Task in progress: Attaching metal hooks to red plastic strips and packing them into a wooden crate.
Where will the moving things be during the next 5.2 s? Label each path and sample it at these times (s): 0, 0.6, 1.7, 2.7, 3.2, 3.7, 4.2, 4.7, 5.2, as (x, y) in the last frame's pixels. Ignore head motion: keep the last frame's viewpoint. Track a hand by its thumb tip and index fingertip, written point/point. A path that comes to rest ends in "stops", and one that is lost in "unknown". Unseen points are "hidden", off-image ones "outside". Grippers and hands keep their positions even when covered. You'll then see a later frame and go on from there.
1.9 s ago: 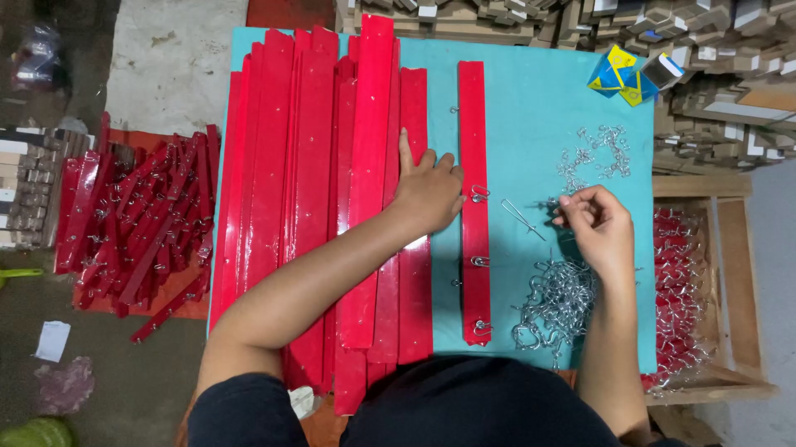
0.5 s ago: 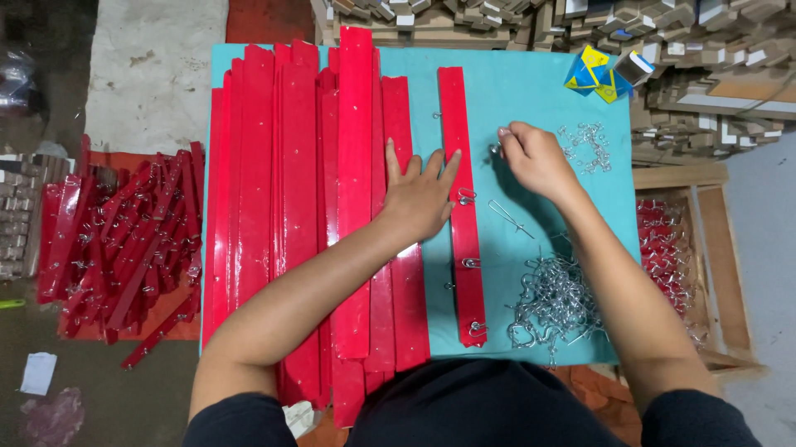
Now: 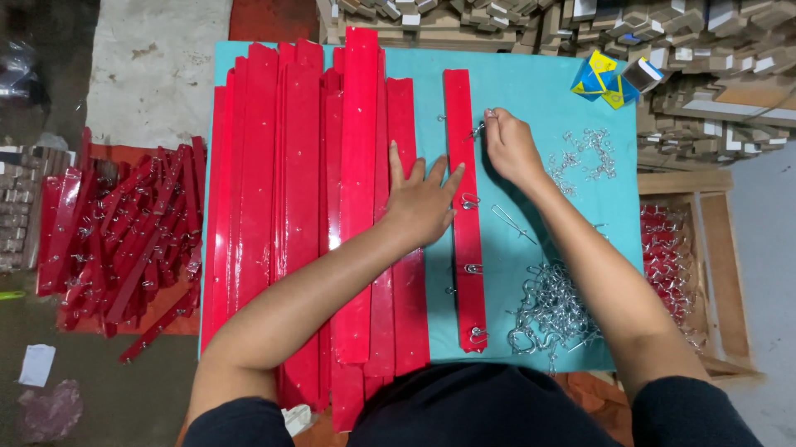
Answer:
metal hook: (479, 127) (463, 131) stops
metal hook: hidden hidden (597, 230) (568, 186) (482, 153) (472, 139) (475, 71) (472, 72) (457, 60)
left hand: (450, 212)/(458, 169) (451, 212)/(457, 167) (454, 212)/(460, 164) (458, 207)/(461, 160) (466, 182)/(465, 174) (467, 158)/(465, 170) (467, 187)/(454, 195) (467, 186)/(446, 203) (464, 188)/(442, 207)
right hand: (490, 112)/(486, 132) (468, 131)/(477, 138) (595, 224)/(606, 227) (574, 185)/(592, 188) (483, 146)/(494, 143) (466, 113)/(488, 142) (479, 44)/(490, 77) (480, 45)/(492, 76) (460, 49)/(470, 77)

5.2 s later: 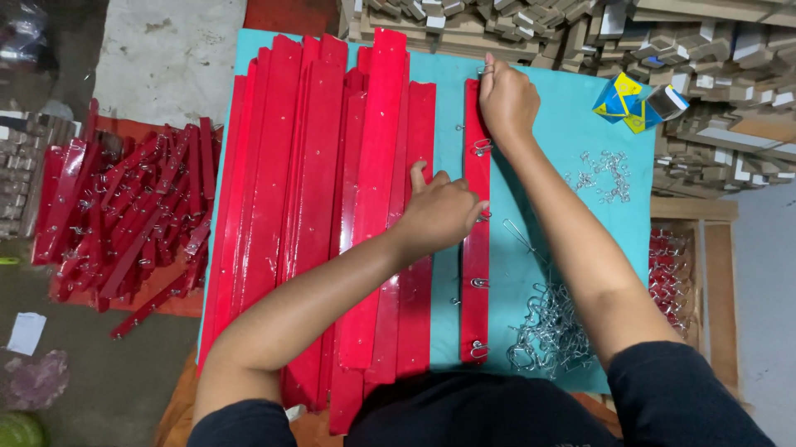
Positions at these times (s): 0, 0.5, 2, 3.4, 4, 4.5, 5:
red strip with hooks: (476, 221) (476, 224) (491, 211) (490, 203) (491, 194) (528, 212) (775, 286)
metal hook: (481, 147) (481, 147) (506, 147) (505, 128) (511, 122) (591, 128) outside
metal hook: (485, 72) (485, 78) (515, 68) hidden (524, 49) (638, 46) hidden
left hand: (482, 203)/(458, 220) (484, 206)/(457, 221) (495, 203)/(472, 200) (486, 188)/(479, 179) (488, 181)/(474, 170) (541, 193)/(543, 185) (774, 303)/(741, 287)
right hand: (489, 61)/(496, 90) (489, 68)/(494, 98) (516, 90)/(518, 102) (474, 296)/(479, 259) (477, 342)/(488, 262) (504, 322)/(511, 270) (752, 308)/(744, 290)

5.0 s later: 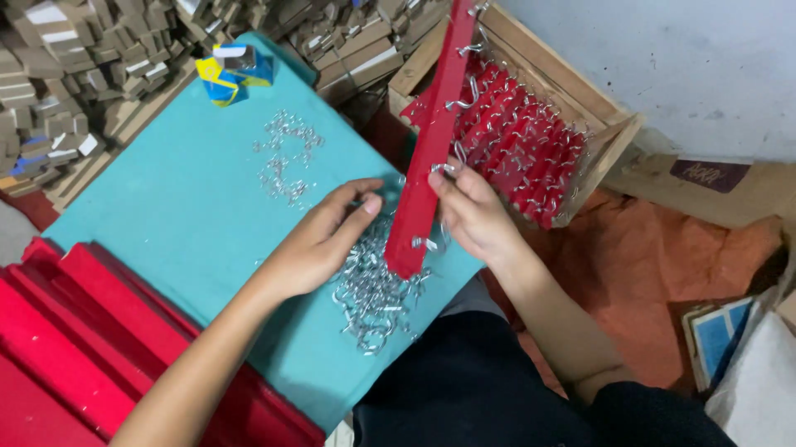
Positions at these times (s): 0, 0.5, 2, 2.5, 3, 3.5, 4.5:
red strip with hooks: (438, 127) (456, 55) (436, 67) (439, 64) (435, 67) stops
left hand: (378, 201)/(385, 182) (437, 79)/(422, 91) (416, 70)/(406, 70) (422, 67)/(412, 67) (408, 90)/(404, 97) (405, 93)/(400, 96) (413, 84)/(401, 75)
right hand: (429, 171)/(426, 151) (451, 56)/(456, 68) (438, 93)/(438, 88) (442, 84)/(443, 81) (440, 81)/(441, 77) (443, 84)/(441, 80) (489, 99)/(478, 93)

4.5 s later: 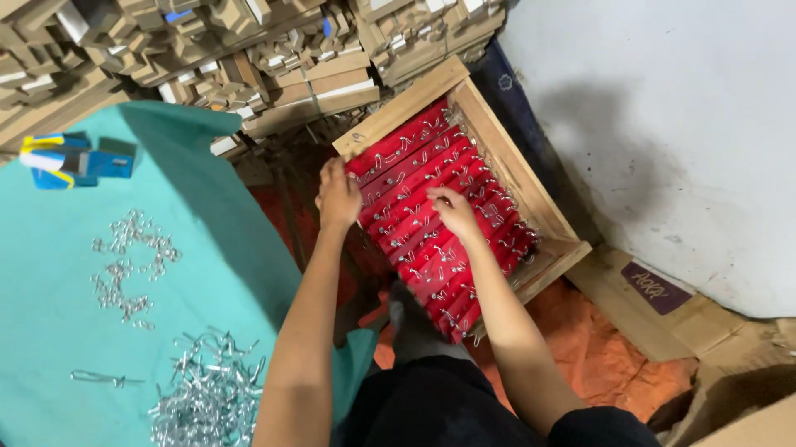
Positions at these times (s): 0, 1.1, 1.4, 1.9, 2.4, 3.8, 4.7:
red plastic strip: hidden outside outside outside outside (60, 409) (62, 414)
left hand: (351, 174)/(343, 157) outside outside outside outside (38, 442)/(17, 374) (34, 444)/(14, 373)
right hand: (436, 202)/(427, 190) outside outside outside outside/(1, 446) (83, 402)/(94, 382) (77, 300)/(68, 294)

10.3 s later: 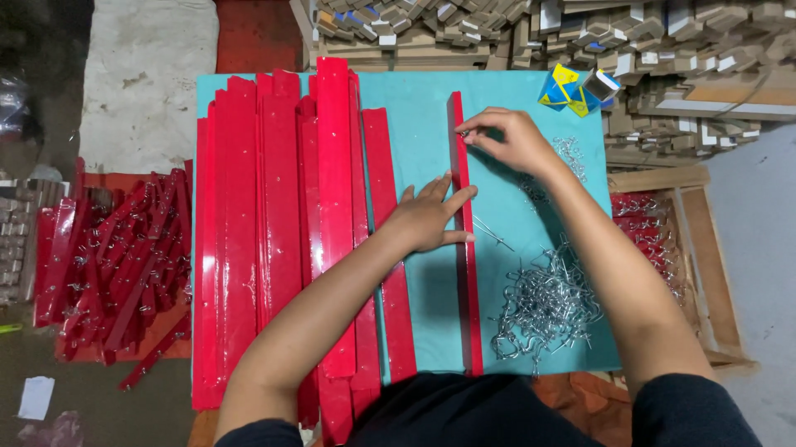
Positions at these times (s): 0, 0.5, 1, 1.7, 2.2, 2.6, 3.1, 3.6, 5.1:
red plastic strip: (465, 232) (466, 233) (466, 232) (465, 231) (466, 231) (462, 228) (458, 204) (460, 206) (458, 214)
small metal screw eye: hidden hidden hidden hidden hidden hidden (533, 155) (494, 238) (464, 287)
left hand: (474, 239)/(473, 190) (473, 240)/(472, 189) (474, 239)/(471, 189) (474, 239)/(471, 189) (472, 238)/(471, 188) (464, 231)/(468, 184) (465, 213)/(466, 164) (468, 267)/(477, 175) (460, 271)/(475, 179)
right hand: (464, 142)/(459, 131) (459, 140)/(470, 137) (461, 139)/(460, 135) (461, 141)/(458, 133) (471, 136)/(469, 114) (537, 152)/(538, 140) (535, 154)/(535, 147) (503, 246)/(494, 234) (470, 292)/(462, 284)

